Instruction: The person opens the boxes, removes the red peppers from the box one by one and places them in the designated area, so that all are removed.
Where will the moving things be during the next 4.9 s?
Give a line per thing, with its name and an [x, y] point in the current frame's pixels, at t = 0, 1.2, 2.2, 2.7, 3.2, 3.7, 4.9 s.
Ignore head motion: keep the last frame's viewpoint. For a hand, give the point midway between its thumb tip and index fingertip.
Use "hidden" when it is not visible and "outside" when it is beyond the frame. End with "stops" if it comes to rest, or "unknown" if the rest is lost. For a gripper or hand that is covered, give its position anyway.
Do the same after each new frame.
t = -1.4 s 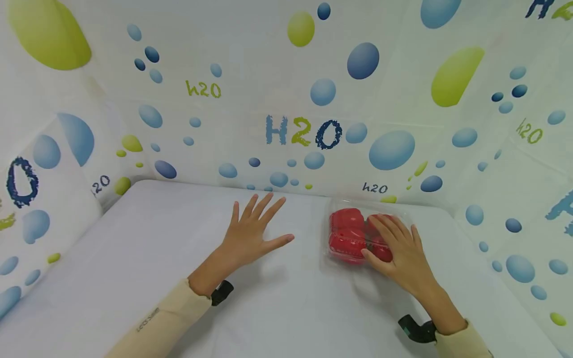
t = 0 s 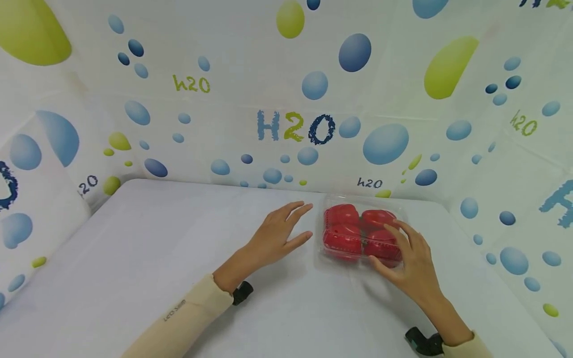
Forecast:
right hand: [371, 243] [381, 247] [388, 245] [391, 247] [396, 243] stops

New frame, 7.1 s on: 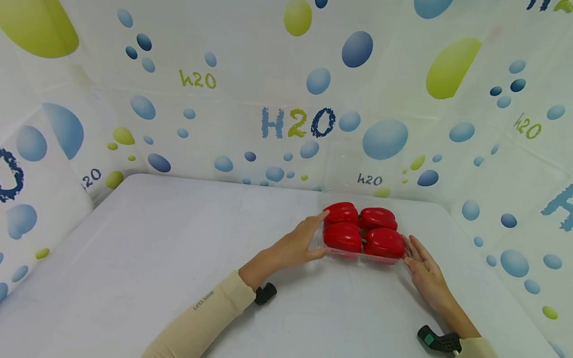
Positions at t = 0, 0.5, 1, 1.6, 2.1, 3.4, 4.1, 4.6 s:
left hand: [321, 232] [322, 233] [330, 240] [337, 240] [344, 238] [349, 238] stops

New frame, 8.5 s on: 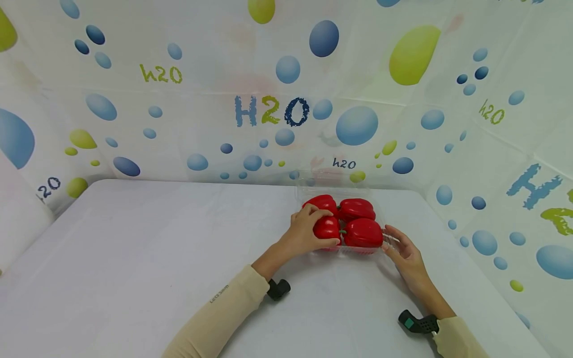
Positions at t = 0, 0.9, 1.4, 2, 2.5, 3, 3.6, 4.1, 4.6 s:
left hand: [327, 228] [327, 228] [326, 227] [326, 227] [325, 227] [325, 225] [322, 219] [323, 217] [327, 217]

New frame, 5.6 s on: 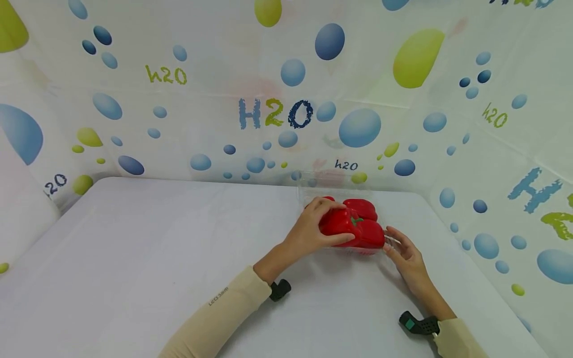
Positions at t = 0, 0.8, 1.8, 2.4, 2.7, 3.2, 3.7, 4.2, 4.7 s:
red bell pepper: [341, 227] [356, 240] [366, 262] [368, 271] [367, 273] [365, 276] [363, 279] stops
left hand: [341, 221] [356, 239] [368, 259] [370, 269] [370, 272] [367, 275] [366, 279] stops

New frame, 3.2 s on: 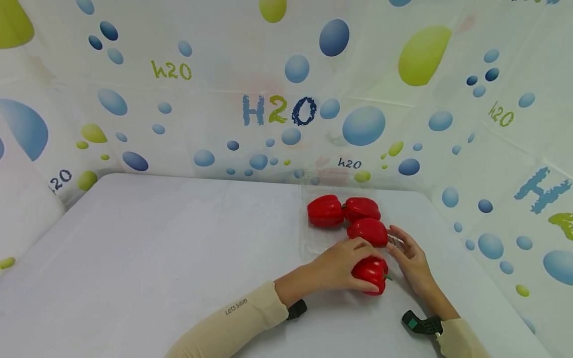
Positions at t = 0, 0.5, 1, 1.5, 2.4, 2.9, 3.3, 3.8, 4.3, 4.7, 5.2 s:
red bell pepper: [326, 211] [326, 211] [326, 211] [326, 211] [326, 211] [326, 211] [326, 211] [326, 211] [338, 210] stops
left hand: [371, 274] [370, 278] [369, 279] [369, 279] [368, 270] [358, 254] [348, 242] [337, 221] [330, 214] stops

